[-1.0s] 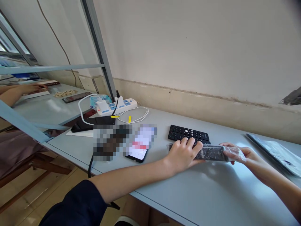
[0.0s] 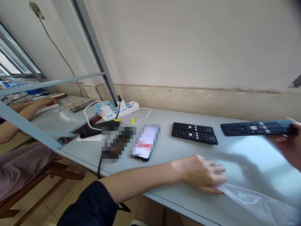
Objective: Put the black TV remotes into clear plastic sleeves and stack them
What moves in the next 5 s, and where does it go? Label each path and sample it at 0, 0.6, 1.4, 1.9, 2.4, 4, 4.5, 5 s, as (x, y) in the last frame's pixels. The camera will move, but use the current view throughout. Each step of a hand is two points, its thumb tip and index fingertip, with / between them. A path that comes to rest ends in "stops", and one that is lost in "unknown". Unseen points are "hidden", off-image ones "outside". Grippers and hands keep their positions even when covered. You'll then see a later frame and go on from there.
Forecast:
black TV remote: (259, 128) (199, 145) (195, 143) (195, 140) stops
clear plastic sleeve: (252, 201) (239, 178) (230, 171) (230, 171) (230, 171) hidden outside hidden
clear plastic sleeve: (290, 144) (290, 144) (290, 144) (290, 144) (290, 144) (290, 144) (293, 149) (296, 154)
left hand: (226, 195)/(209, 179) (217, 179)/(205, 166) (207, 169)/(192, 138) (206, 161)/(192, 135) (206, 159)/(196, 135) (214, 164)/(223, 150) (216, 164)/(224, 151) (216, 167)/(220, 155)
right hand: (273, 118)/(274, 121) (216, 155)/(208, 144) (215, 152)/(204, 142) (213, 151)/(203, 140) (213, 151)/(203, 139) unknown

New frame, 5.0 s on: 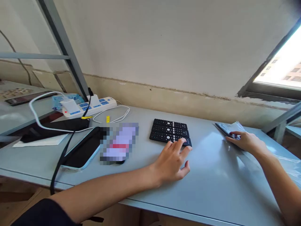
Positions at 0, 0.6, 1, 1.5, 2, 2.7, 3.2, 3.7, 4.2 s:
black TV remote: (230, 136) (209, 128) (181, 147) (177, 140) (178, 138) (185, 145) (192, 138) (229, 132) (203, 138)
clear plastic sleeve: (237, 144) (215, 138) (188, 147) (186, 137) (186, 137) (192, 145) (196, 137) (216, 193) (210, 196)
left hand: (187, 161)/(190, 150) (184, 152)/(192, 143) (174, 155)/(176, 139) (174, 146)/(169, 134) (180, 146)/(171, 132) (183, 152)/(178, 138) (175, 145)/(172, 133) (190, 178)/(173, 165) (188, 186)/(170, 171)
right hand: (222, 137)/(226, 136) (206, 133)/(207, 130) (190, 150)/(191, 148) (204, 129)/(197, 129) (205, 137)/(193, 138) (204, 144)/(207, 156) (208, 133)/(210, 142) (246, 114)/(250, 122) (217, 124)/(214, 121)

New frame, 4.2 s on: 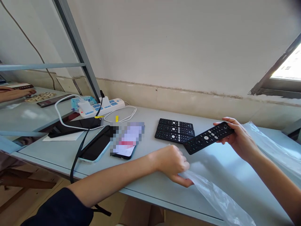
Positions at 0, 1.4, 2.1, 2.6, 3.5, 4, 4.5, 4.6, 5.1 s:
black TV remote: (209, 137) (177, 149) stops
clear plastic sleeve: (216, 196) (214, 192) (214, 201) (201, 205) (199, 205) stops
bunch of clear plastic sleeves: (275, 148) (275, 148) (275, 148) (253, 146) (228, 144) (229, 145) (234, 145) stops
left hand: (193, 186)/(175, 169) (189, 182)/(175, 163) (192, 173)/(182, 165) (197, 183)/(179, 171) (195, 182)/(178, 172) stops
right hand: (225, 123)/(222, 120) (191, 158)/(187, 151) (231, 127)/(233, 127) unknown

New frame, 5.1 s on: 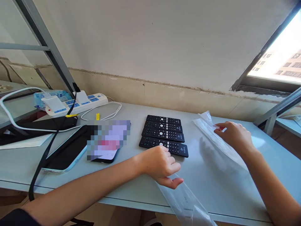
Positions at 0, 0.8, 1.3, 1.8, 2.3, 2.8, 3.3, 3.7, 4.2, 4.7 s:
bunch of clear plastic sleeves: (220, 141) (217, 143) (217, 142) (220, 136) (220, 140) (221, 141) (227, 144) (228, 144) (230, 144) (226, 142)
right hand: (214, 130)/(211, 128) (204, 130)/(203, 132) (204, 131)/(204, 127) (211, 129)/(206, 125) (205, 132)/(205, 130) (212, 133)/(210, 132) (206, 128)/(202, 128) (203, 128)/(204, 126) (204, 132)/(203, 129) (199, 129)/(201, 127)

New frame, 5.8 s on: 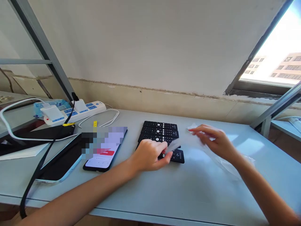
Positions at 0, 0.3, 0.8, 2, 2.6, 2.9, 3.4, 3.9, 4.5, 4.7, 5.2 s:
black TV remote: (159, 137) (159, 137) (159, 137) (159, 137) (159, 137) (159, 137) (159, 137) (157, 139) (173, 135) (192, 136) (210, 141)
black TV remote: (160, 152) (160, 152) (160, 152) (160, 152) (160, 152) (160, 152) (160, 152) (158, 151) (172, 143) (188, 143) (208, 148)
black TV remote: (160, 126) (160, 126) (160, 126) (160, 126) (160, 126) (160, 126) (160, 126) (159, 125) (177, 124) (200, 128) (217, 133)
black TV remote: (160, 132) (160, 132) (160, 132) (160, 132) (160, 132) (160, 132) (160, 132) (157, 131) (175, 129) (197, 132) (214, 137)
clear plastic sleeve: (190, 139) (209, 133) (213, 148) hidden hidden hidden hidden hidden hidden hidden hidden
bunch of clear plastic sleeves: (223, 154) (223, 154) (223, 154) (214, 147) (216, 140) (197, 167) (204, 178) (201, 199) (207, 186) (206, 187) (163, 132)
left hand: (170, 149)/(162, 155) (171, 154)/(160, 160) (174, 160)/(162, 165) (174, 164)/(162, 167) (175, 163)/(170, 165) (182, 171)/(188, 163) (185, 172)/(179, 160) (181, 182)/(171, 191) (182, 187)/(180, 172) (179, 182)/(173, 165) (148, 138)/(156, 137)
right hand: (196, 133)/(186, 133) (217, 125)/(207, 123) (203, 134)/(206, 129) (202, 143)/(200, 132) (211, 135)/(205, 130) (189, 160)/(183, 158) (189, 168)/(178, 162) (162, 158)/(148, 134) (159, 149)/(160, 124) (173, 142)/(180, 122) (189, 145)/(195, 127)

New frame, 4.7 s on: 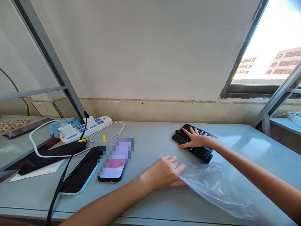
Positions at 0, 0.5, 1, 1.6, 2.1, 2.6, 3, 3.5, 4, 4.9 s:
black TV remote: (194, 141) (212, 144) (213, 143) (218, 142) (222, 142) stops
black TV remote: (192, 148) (211, 151) (209, 149) (213, 147) (214, 144) (211, 145) (213, 146) (207, 144) (202, 141) (200, 139)
black TV remote: (201, 132) (219, 136) (221, 136) (225, 136) (230, 139) stops
black TV remote: (198, 136) (216, 140) (217, 140) (222, 139) (226, 141) stops
clear plastic sleeve: hidden hidden hidden hidden hidden hidden (186, 134) (170, 151) (171, 155) (170, 154)
bunch of clear plastic sleeves: (212, 186) (167, 139) (165, 147) (193, 158) (201, 152) (199, 153) stops
left hand: (187, 186)/(180, 169) (154, 146)/(161, 144) (158, 154)/(163, 150) (173, 145)/(179, 148) (188, 143)/(193, 144) (189, 141)/(193, 145) (174, 130)/(176, 131) (171, 150)/(177, 150) (169, 149)/(170, 152) (173, 157)/(176, 156)
right hand: (178, 148)/(182, 128) (193, 149)/(196, 131) (192, 146)/(199, 131) (195, 144)/(203, 130) (197, 136)/(208, 130) (203, 139)/(205, 138) (198, 141)/(204, 143) (198, 139)/(205, 140) (194, 133)/(192, 139) (203, 144)/(198, 146)

